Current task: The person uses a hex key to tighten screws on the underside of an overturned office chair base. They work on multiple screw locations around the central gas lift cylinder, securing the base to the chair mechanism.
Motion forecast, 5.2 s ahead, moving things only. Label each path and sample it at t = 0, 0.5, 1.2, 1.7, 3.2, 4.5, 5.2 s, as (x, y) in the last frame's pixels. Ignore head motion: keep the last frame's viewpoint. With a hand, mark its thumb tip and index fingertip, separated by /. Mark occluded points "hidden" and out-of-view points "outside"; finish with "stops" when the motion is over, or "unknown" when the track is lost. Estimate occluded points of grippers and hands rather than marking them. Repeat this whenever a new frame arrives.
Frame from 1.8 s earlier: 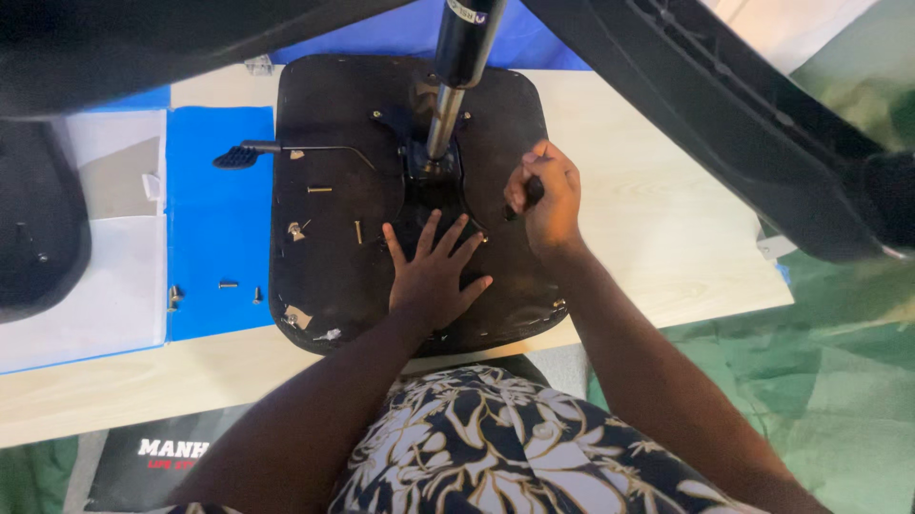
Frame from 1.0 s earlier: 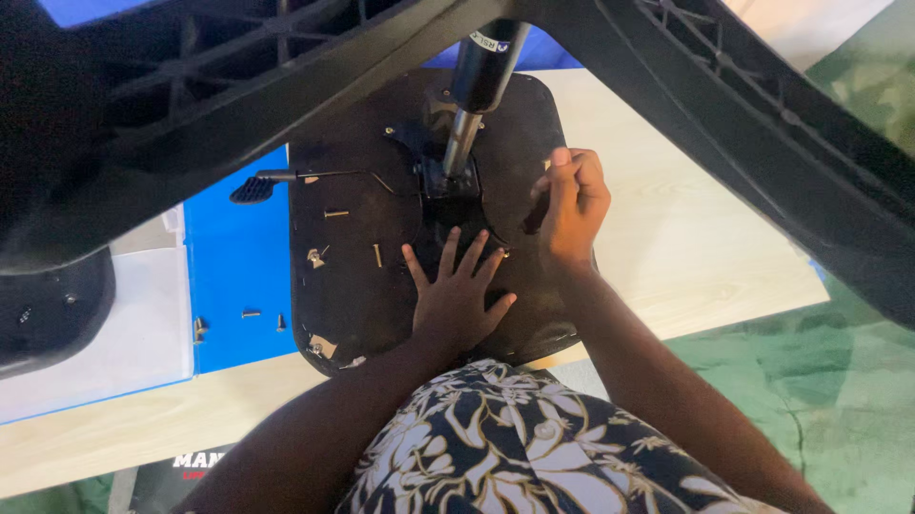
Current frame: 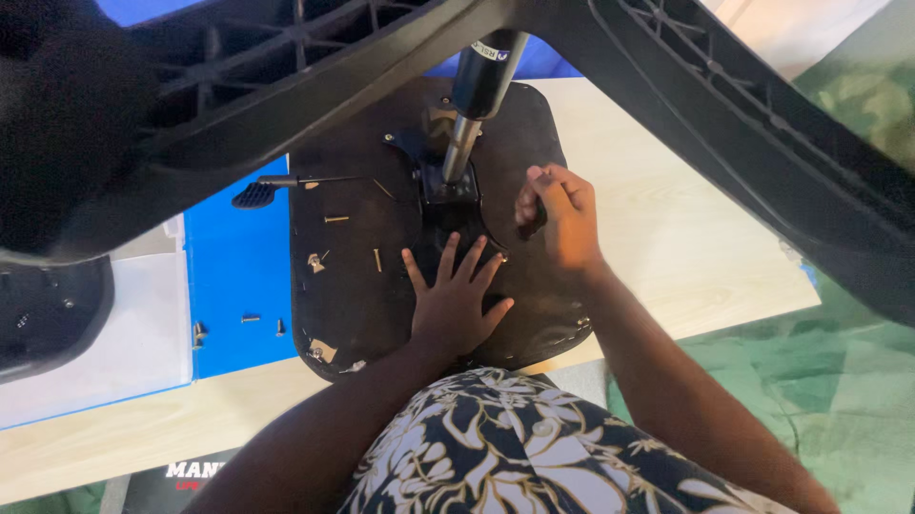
left hand: (509, 304)/(495, 256) (509, 307)/(495, 259) (508, 304)/(495, 258) (507, 303)/(495, 254) (506, 300)/(489, 250) (504, 300)/(487, 252) (518, 255)/(509, 241)
right hand: (538, 168)/(534, 200) (542, 239)/(560, 243) (547, 234)/(533, 233) (534, 240)/(542, 217) (551, 242)/(541, 224) (544, 235)/(544, 234) (517, 218)/(527, 210)

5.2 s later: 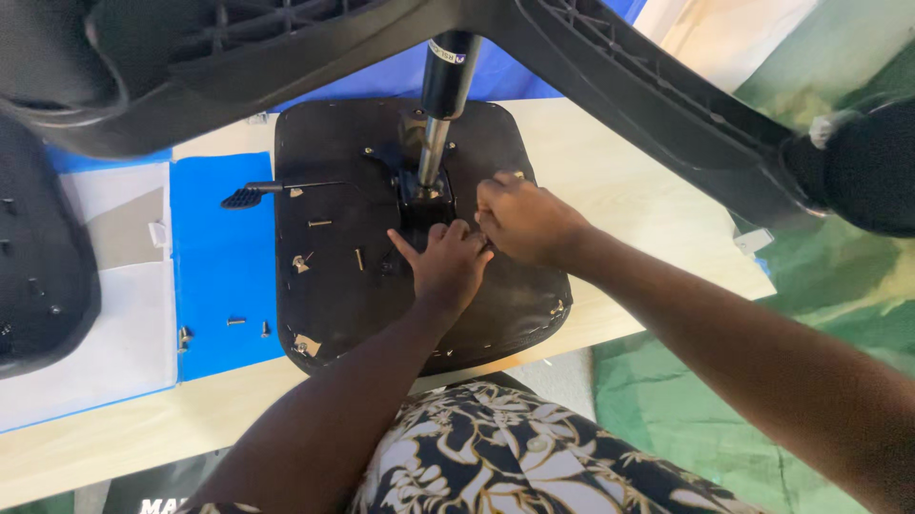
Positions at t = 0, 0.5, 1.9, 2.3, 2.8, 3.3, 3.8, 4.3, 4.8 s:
screwdriver with dark red handle: (489, 233) (510, 231) (500, 240) (513, 236) (507, 237) (505, 232) (504, 230) (502, 230) (512, 228)
left hand: (488, 257)/(479, 245) (484, 254)/(477, 254) (471, 275)/(466, 265) (472, 276)/(466, 263) (470, 274)/(465, 262) (471, 272)/(464, 260) (472, 271)/(465, 258) stops
right hand: (483, 220)/(492, 213) (503, 231)/(536, 231) (501, 235)/(520, 232) (510, 236)/(530, 246) (504, 238)/(517, 241) (508, 238)/(511, 235) (516, 239)/(510, 233) (509, 214)/(525, 213) (513, 238)/(530, 222)

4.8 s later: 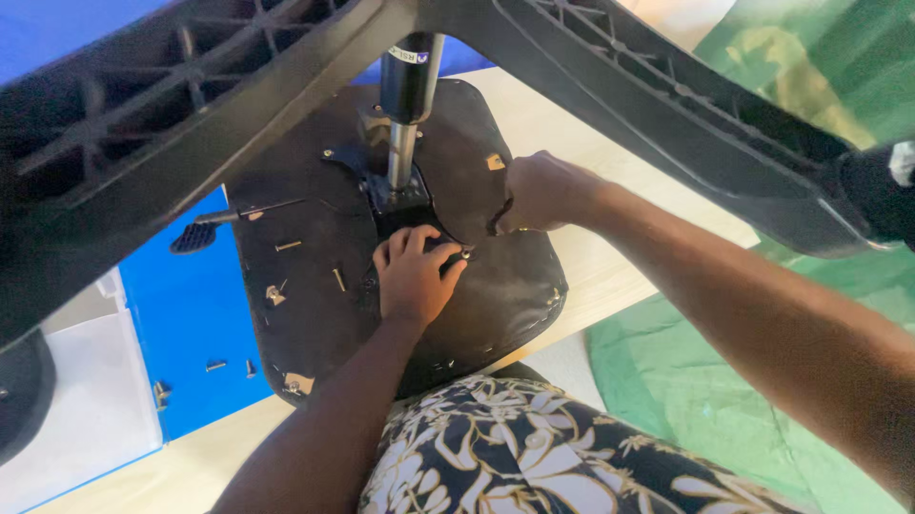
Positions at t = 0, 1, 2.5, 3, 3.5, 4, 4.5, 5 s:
right hand: (498, 234)/(514, 216) (510, 229)/(508, 227) (490, 234)/(499, 225) (501, 234)/(503, 227) (504, 239)/(504, 223) (509, 233)/(515, 221) (505, 239)/(504, 233) (506, 220)/(482, 225)

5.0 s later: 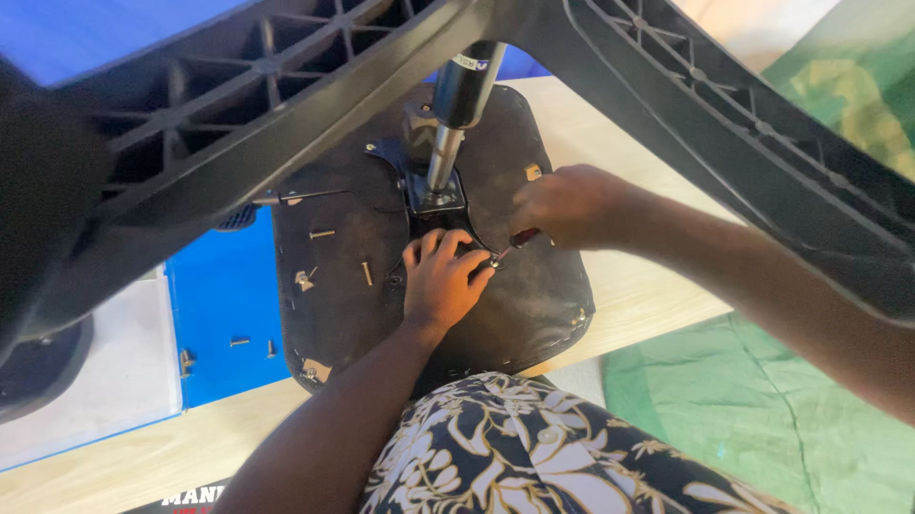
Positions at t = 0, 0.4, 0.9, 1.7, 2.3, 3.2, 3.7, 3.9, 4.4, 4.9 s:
screwdriver with dark red handle: (523, 236) (527, 226) (530, 245) (542, 234) (547, 244) (530, 241) (538, 233) (535, 223) (529, 229) (525, 231)
right hand: (545, 233)/(520, 236) (530, 207)/(540, 185) (544, 226)/(547, 234) (564, 194)/(573, 223) (551, 233)/(585, 251) (538, 252)/(547, 240) (536, 248)/(536, 226) (536, 207)/(548, 178) (541, 201)/(544, 181) (544, 213)/(534, 197)

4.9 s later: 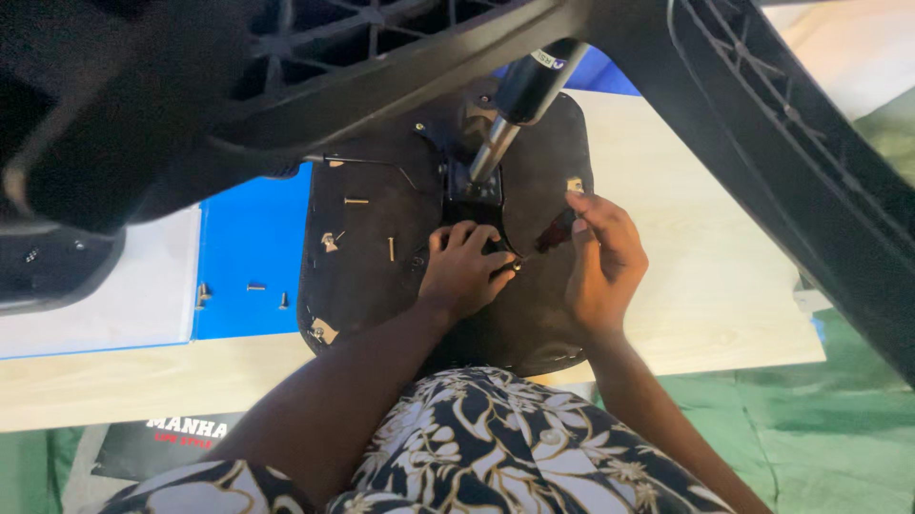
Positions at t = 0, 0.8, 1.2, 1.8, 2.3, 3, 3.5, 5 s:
left hand: (510, 277)/(508, 262) (509, 276)/(508, 264) (509, 276)/(509, 263) (509, 276)/(508, 261) (508, 278)/(504, 254) (509, 279)/(499, 241) (507, 275)/(499, 249) (508, 273)/(507, 260)
right hand: (578, 220)/(570, 202) (598, 228)/(592, 205) (599, 223)/(600, 200) (591, 218)/(593, 194) (590, 218)/(591, 201) (591, 215)/(594, 197) (603, 219)/(595, 196) (594, 217)/(591, 192)

